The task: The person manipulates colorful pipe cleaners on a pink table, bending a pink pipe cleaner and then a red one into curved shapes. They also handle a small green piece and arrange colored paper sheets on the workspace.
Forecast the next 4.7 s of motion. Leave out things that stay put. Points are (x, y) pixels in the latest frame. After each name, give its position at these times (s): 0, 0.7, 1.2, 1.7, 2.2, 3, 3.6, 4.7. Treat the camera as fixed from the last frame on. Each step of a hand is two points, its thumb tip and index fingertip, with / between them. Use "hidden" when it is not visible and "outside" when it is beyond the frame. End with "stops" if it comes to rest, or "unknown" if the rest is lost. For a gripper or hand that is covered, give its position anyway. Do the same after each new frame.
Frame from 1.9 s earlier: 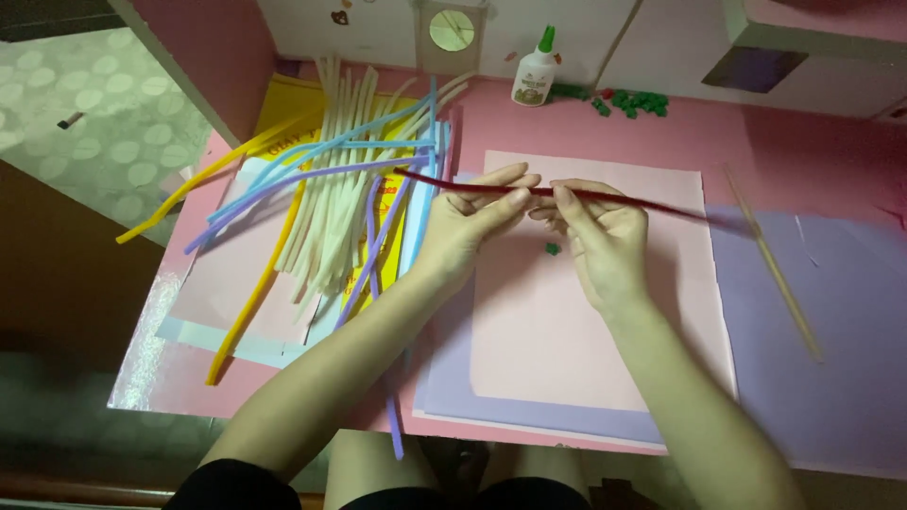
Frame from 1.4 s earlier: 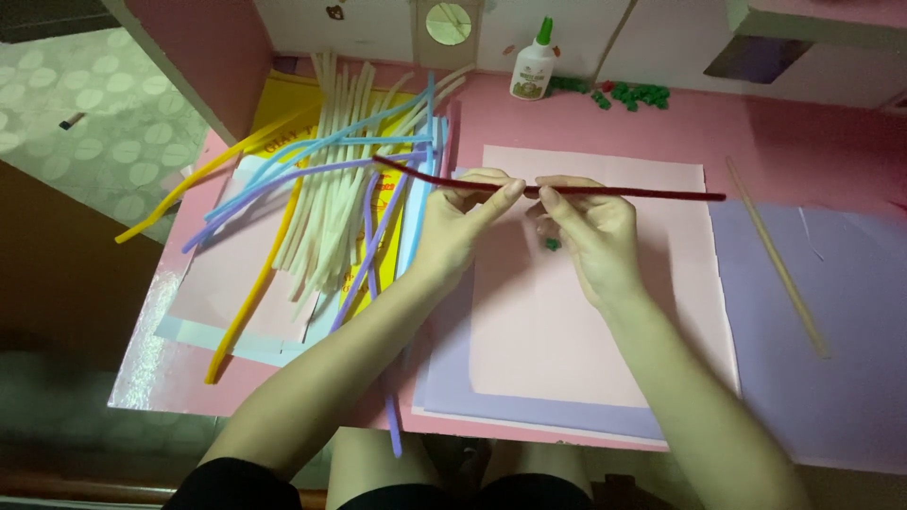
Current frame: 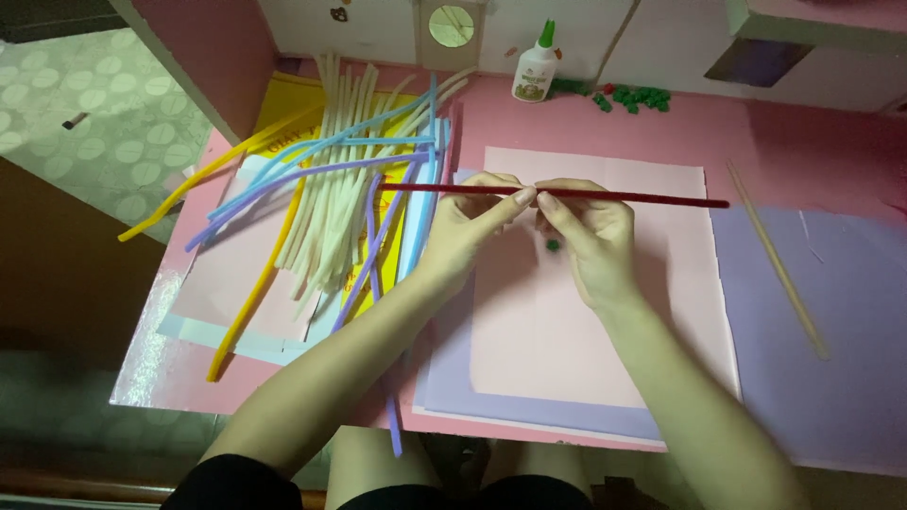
left hand: (532, 194)/(522, 197) (541, 197)/(532, 197) (528, 187)/(521, 194) (532, 192)/(531, 186) (528, 192)/(526, 189) (531, 194)/(525, 193) (529, 191)/(528, 186) (539, 202)/(541, 204)
right hand: (538, 195)/(538, 186) (543, 195)/(542, 201) (544, 194)/(537, 185) (560, 189)/(554, 184) (560, 193)/(554, 190) (566, 192)/(555, 192) (564, 193)/(548, 185) (553, 200)/(548, 203)

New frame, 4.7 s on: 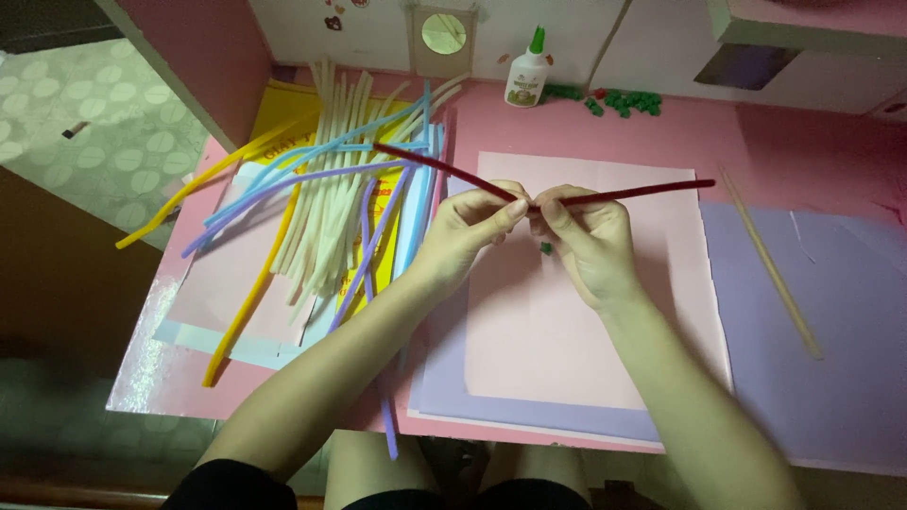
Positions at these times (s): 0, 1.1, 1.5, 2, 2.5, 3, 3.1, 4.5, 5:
dark red pipe cleaner: (534, 207) (526, 190) (530, 200) (534, 229) (545, 249) (544, 249) (545, 247) (532, 202) (531, 212)
left hand: (530, 204)/(533, 207) (508, 190)/(515, 191) (513, 191)/(526, 196) (525, 208)/(534, 225) (542, 237)/(543, 252) (542, 236)/(544, 251) (541, 234)/(543, 250) (511, 195)/(523, 199) (517, 198)/(528, 214)
right hand: (546, 202)/(540, 206) (558, 196)/(545, 178) (554, 193)/(538, 196) (549, 204)/(542, 221) (548, 230)/(544, 245) (547, 230)/(540, 242) (547, 229)/(541, 241) (552, 200)/(542, 200) (547, 206)/(538, 211)

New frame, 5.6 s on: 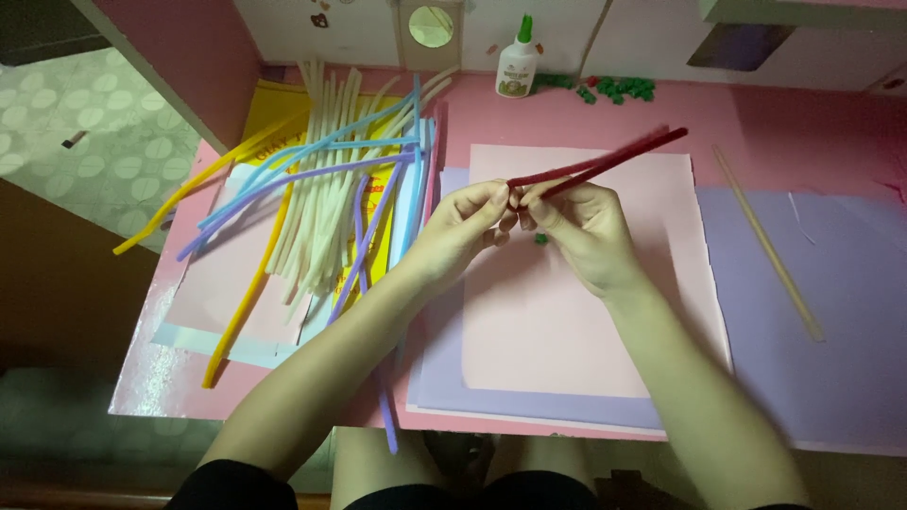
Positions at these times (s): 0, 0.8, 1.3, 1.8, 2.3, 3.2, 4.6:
left hand: (507, 188)/(523, 207) (508, 190)/(521, 202) (515, 191)/(521, 184) (528, 207)/(526, 194) (530, 209)/(526, 200) (503, 181)/(514, 182) (502, 180)/(512, 184)
right hand: (529, 202)/(522, 206) (548, 187)/(530, 183) (537, 186)/(527, 190) (524, 207)/(522, 191) (525, 206)/(515, 201) (536, 186)/(519, 200) (531, 188)/(521, 212)

